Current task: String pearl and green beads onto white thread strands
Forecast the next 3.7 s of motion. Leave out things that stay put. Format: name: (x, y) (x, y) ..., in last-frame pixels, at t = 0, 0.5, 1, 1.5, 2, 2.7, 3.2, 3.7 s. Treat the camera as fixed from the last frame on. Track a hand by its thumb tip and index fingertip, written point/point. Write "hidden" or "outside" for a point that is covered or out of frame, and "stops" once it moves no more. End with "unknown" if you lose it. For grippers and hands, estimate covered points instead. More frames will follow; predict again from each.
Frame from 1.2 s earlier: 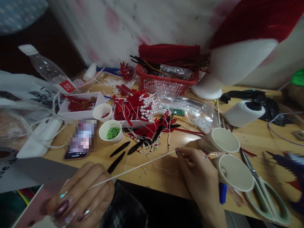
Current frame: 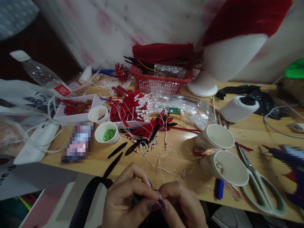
white thread strand: (156, 193) (147, 193) (149, 172) (148, 165) (148, 163) stops
left hand: (158, 203)/(159, 200) (144, 195)/(140, 197) (78, 146)/(78, 140) (99, 113)/(102, 118) (99, 114)/(100, 119) (100, 115)/(103, 118) (100, 117)/(101, 122) (103, 115)/(99, 121)

